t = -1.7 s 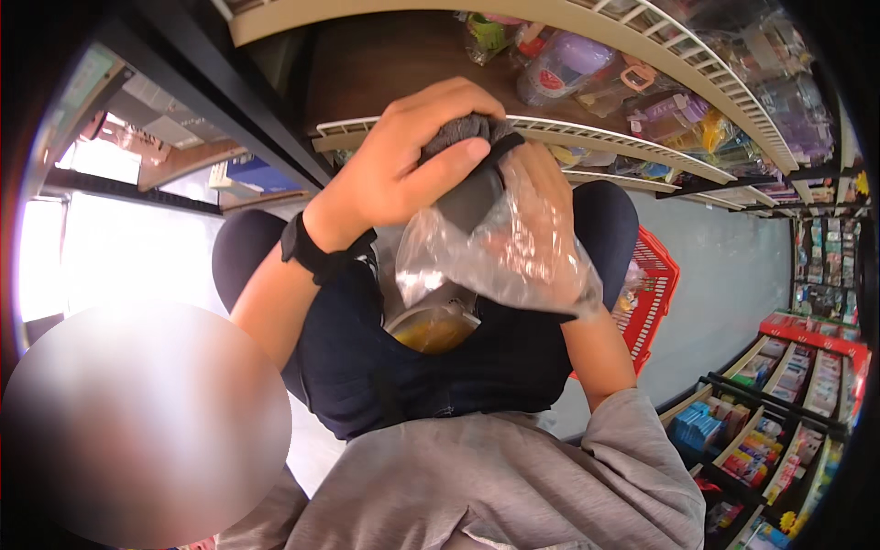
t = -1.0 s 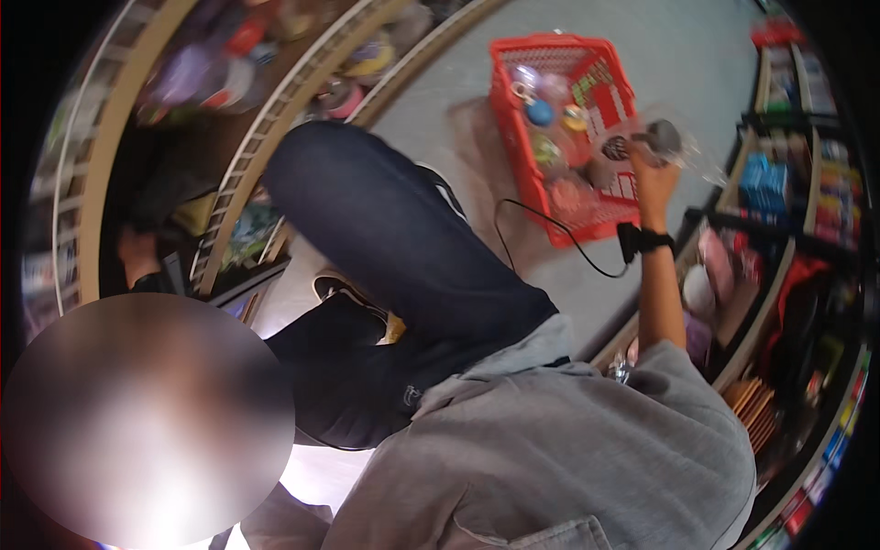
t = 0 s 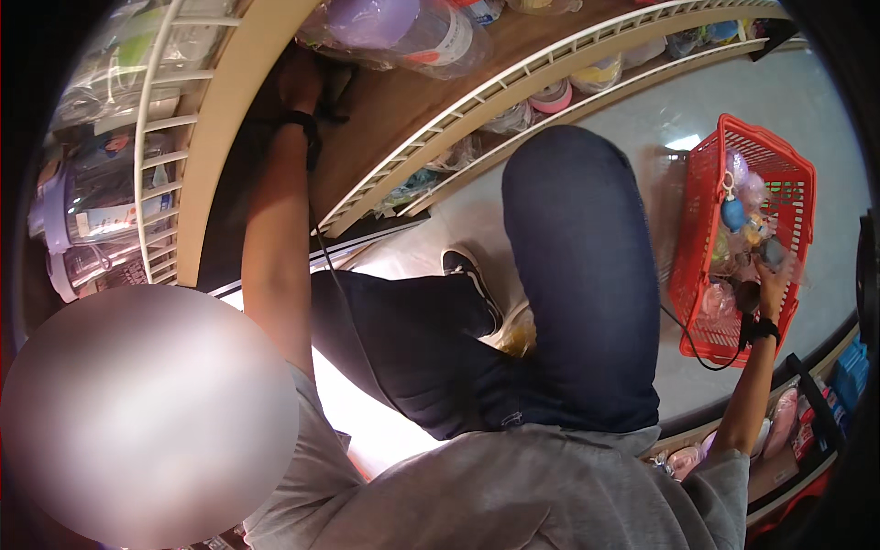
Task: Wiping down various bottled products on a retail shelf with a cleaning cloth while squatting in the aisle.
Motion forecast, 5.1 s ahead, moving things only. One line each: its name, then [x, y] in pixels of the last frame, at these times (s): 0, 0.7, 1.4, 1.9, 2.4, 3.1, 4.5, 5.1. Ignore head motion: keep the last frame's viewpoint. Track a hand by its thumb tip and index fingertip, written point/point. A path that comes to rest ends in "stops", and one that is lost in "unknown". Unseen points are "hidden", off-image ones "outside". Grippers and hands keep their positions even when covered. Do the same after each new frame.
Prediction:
gray cleaning cloth: [330, 85] [362, 119] [332, 150] [427, 252] [444, 239] [444, 263] [461, 263] [450, 266]
gray-lidded bottle in plastic bag: [769, 254] [821, 318] [341, 269] [311, 65] outside hidden [332, 143] outside
left hand: [314, 64]/[308, 42] [358, 142]/[342, 107] [330, 173]/[315, 145] [439, 258]/[432, 226] [470, 290]/[481, 267] [475, 299]/[477, 260] [503, 334]/[528, 267] [485, 352]/[501, 300]
right hand: [759, 257]/[776, 245] [815, 304]/[826, 299] [375, 269]/[282, 256] [308, 91]/[272, 53] outside [291, 117]/[299, 89] [347, 126]/[314, 165] outside

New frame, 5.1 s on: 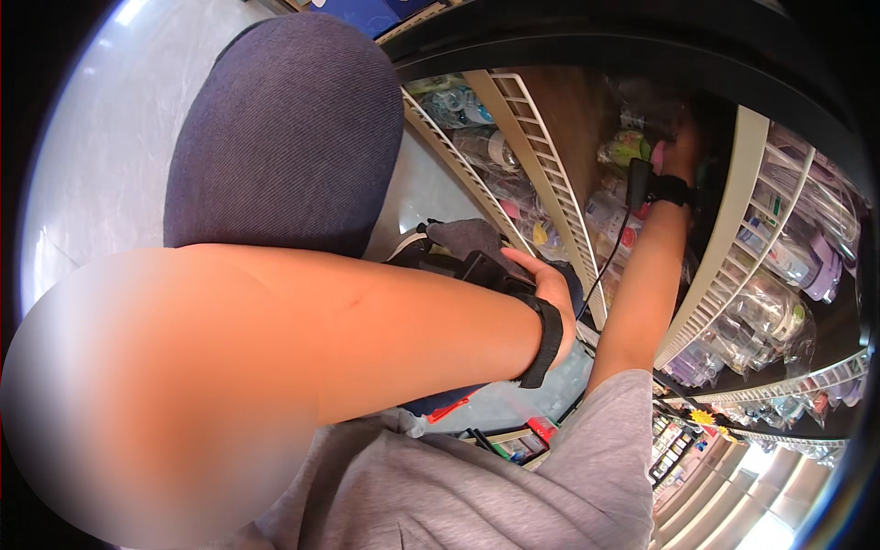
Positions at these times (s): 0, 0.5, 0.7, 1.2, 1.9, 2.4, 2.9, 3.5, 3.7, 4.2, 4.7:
gray cleaning cloth: [465, 241] [458, 235] [455, 235] [459, 235] [455, 237] [452, 204] [465, 300] [482, 302] [438, 230] [469, 244] [467, 235]
gray-lidded bottle in plastic bag: [646, 107] [639, 104] [630, 98] [639, 101] [633, 96] hidden hidden hidden hidden [662, 118] hidden
clear bottle with brown lid and sleeve: hidden hidden hidden hidden hidden hidden [438, 374] [511, 409] [593, 396] [650, 175] [658, 108]
left hand: [478, 347]/[489, 313] [478, 331]/[482, 304] [480, 328]/[483, 303] [483, 336]/[490, 306] [479, 336]/[486, 308] [482, 272]/[484, 262] [469, 270]/[482, 288] [485, 281]/[495, 289] [467, 295]/[472, 290] [490, 328]/[496, 307] [489, 335]/[501, 305]
right hand: [664, 116]/[677, 104] [684, 87]/[692, 95] [661, 82]/[677, 79] [667, 90]/[683, 91] [633, 100]/[664, 83] [585, 324]/[581, 338] [428, 384]/[450, 371] [507, 411]/[523, 415] [572, 421]/[612, 419] [634, 194]/[661, 155] [658, 79]/[678, 72]

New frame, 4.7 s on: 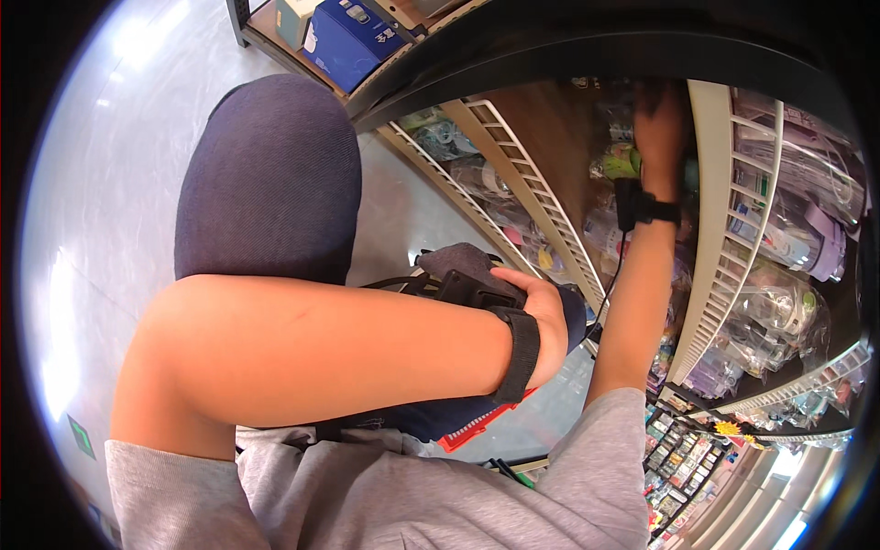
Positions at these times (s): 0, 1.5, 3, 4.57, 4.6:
gray cleaning cloth: [457, 261] [450, 256] [472, 308] [436, 273] [435, 273]
clear bottle with brown lid and sleeve: [638, 110] [617, 114] hidden hidden hidden
pink-lidded patterned bottle: hidden hidden [510, 419] [607, 133] [606, 135]
left hand: [482, 357]/[496, 328] [470, 341]/[482, 319] [477, 287]/[496, 301] [450, 348]/[456, 329] [450, 348]/[456, 329]
right hand: [632, 79]/[652, 68] [616, 155]/[638, 115] [508, 438]/[511, 435] [612, 145]/[619, 106] [612, 146]/[618, 109]

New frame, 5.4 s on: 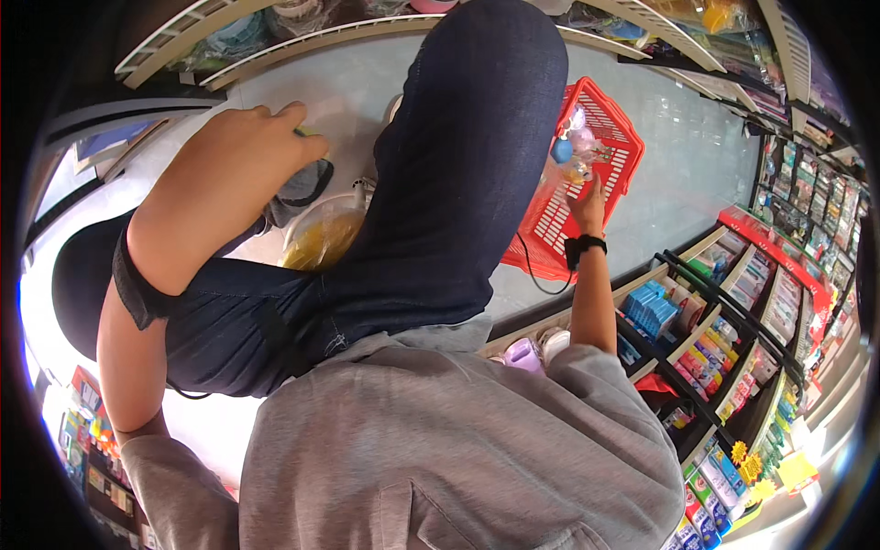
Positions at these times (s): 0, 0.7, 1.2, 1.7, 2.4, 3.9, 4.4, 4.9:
gray cleaning cloth: [303, 186] [325, 129] [341, 97] [317, 115] [271, 137] hidden [318, 98] [318, 115]
yellow-lidded clear bottle: [577, 173] [655, 209] hidden hidden hidden hidden hidden hidden
blue-lidded clear bottle: [561, 151] hidden hidden hidden hidden [610, 146] outside hidden
left hand: [256, 167]/[303, 149] [315, 154]/[339, 138] [398, 174]/[402, 143] [391, 172]/[385, 139] [338, 197]/[337, 155] [268, 116]/[311, 97] [389, 146]/[386, 123] [400, 148]/[383, 134]
right hand: [571, 189]/[593, 165] [642, 204]/[659, 204] unknown

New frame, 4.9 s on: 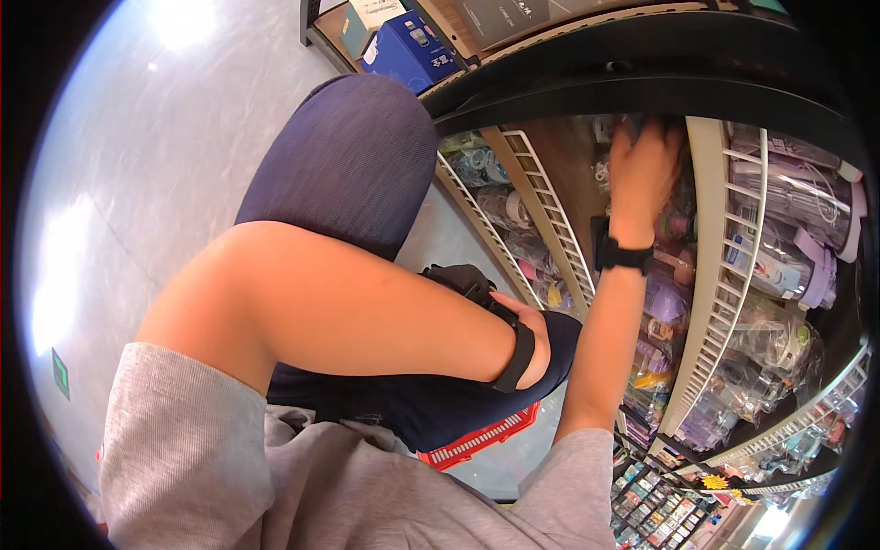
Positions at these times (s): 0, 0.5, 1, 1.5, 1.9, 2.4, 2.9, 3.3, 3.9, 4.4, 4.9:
gray cleaning cloth: [459, 279] [464, 280] [465, 281] [465, 271] [454, 273] [430, 247] [446, 255] [458, 262] [479, 332] [473, 323] [451, 260]
blue-lidded clear bottle: [633, 135] [628, 138] [627, 138] [612, 125] stops
left hand: [481, 349]/[474, 329] [476, 354]/[473, 330] [482, 355]/[478, 333] [471, 350]/[482, 330] [471, 342]/[472, 325] [448, 328]/[452, 324] [466, 323]/[472, 320] [469, 329]/[468, 326] [486, 307]/[500, 320] [478, 303]/[487, 310] [460, 329]/[473, 318]
right hand: [626, 126]/[651, 104] [637, 101]/[655, 87] [635, 98]/[653, 80] [616, 150]/[637, 114] [601, 314]/[610, 299] [574, 491]/[562, 477] [545, 498]/[580, 491] [554, 491]/[592, 512] [492, 405]/[495, 406] [453, 384]/[471, 383] [493, 411]/[510, 414]

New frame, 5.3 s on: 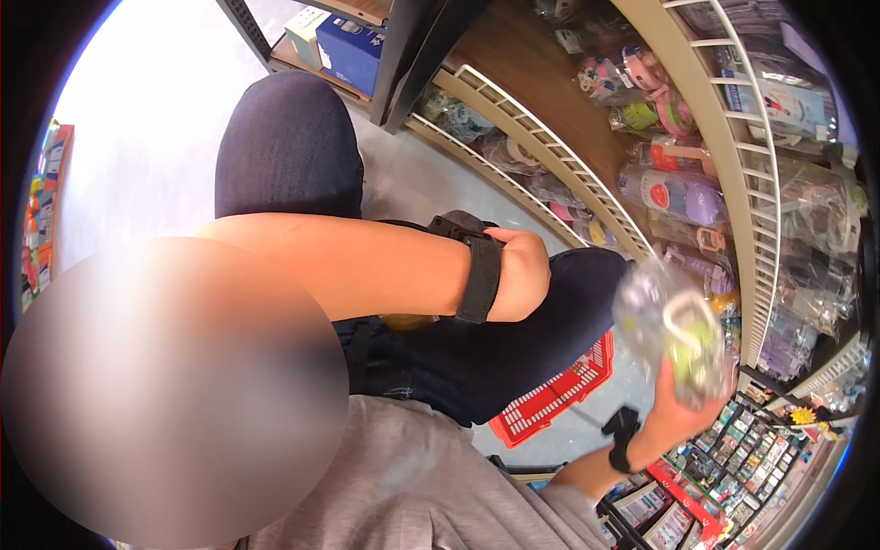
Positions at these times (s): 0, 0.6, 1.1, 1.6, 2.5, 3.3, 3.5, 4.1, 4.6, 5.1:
gray cleaning cloth: [462, 224] [465, 227] [458, 207] [492, 282] [438, 214] [442, 213] [447, 213] [456, 214] hidden hidden
green-lidded wrapped bottle: [674, 330] [630, 136] hidden hidden [629, 139] [629, 139] [629, 139] [629, 139] [629, 139] hidden
purple-lidded bottle with red label: hidden hidden hidden [573, 347] [577, 341] [570, 338] [571, 342] [595, 357] [655, 328] [565, 102]
left hand: [478, 293]/[498, 278] [483, 294]/[502, 280] [497, 268]/[504, 266] [490, 259]/[504, 266] [478, 268]/[482, 262] [477, 273]/[480, 263] [480, 273]/[484, 264] [487, 278]/[494, 267] [484, 299]/[488, 292] [492, 309]/[499, 294]
right hand: [668, 355]/[721, 351] [637, 140]/[675, 124] [669, 297]/[673, 295] [564, 347]/[594, 347] [569, 338]/[589, 330] [566, 342]/[583, 333] [564, 343]/[579, 339] [593, 371]/[614, 367] [634, 385]/[696, 376] [575, 145]/[609, 82]

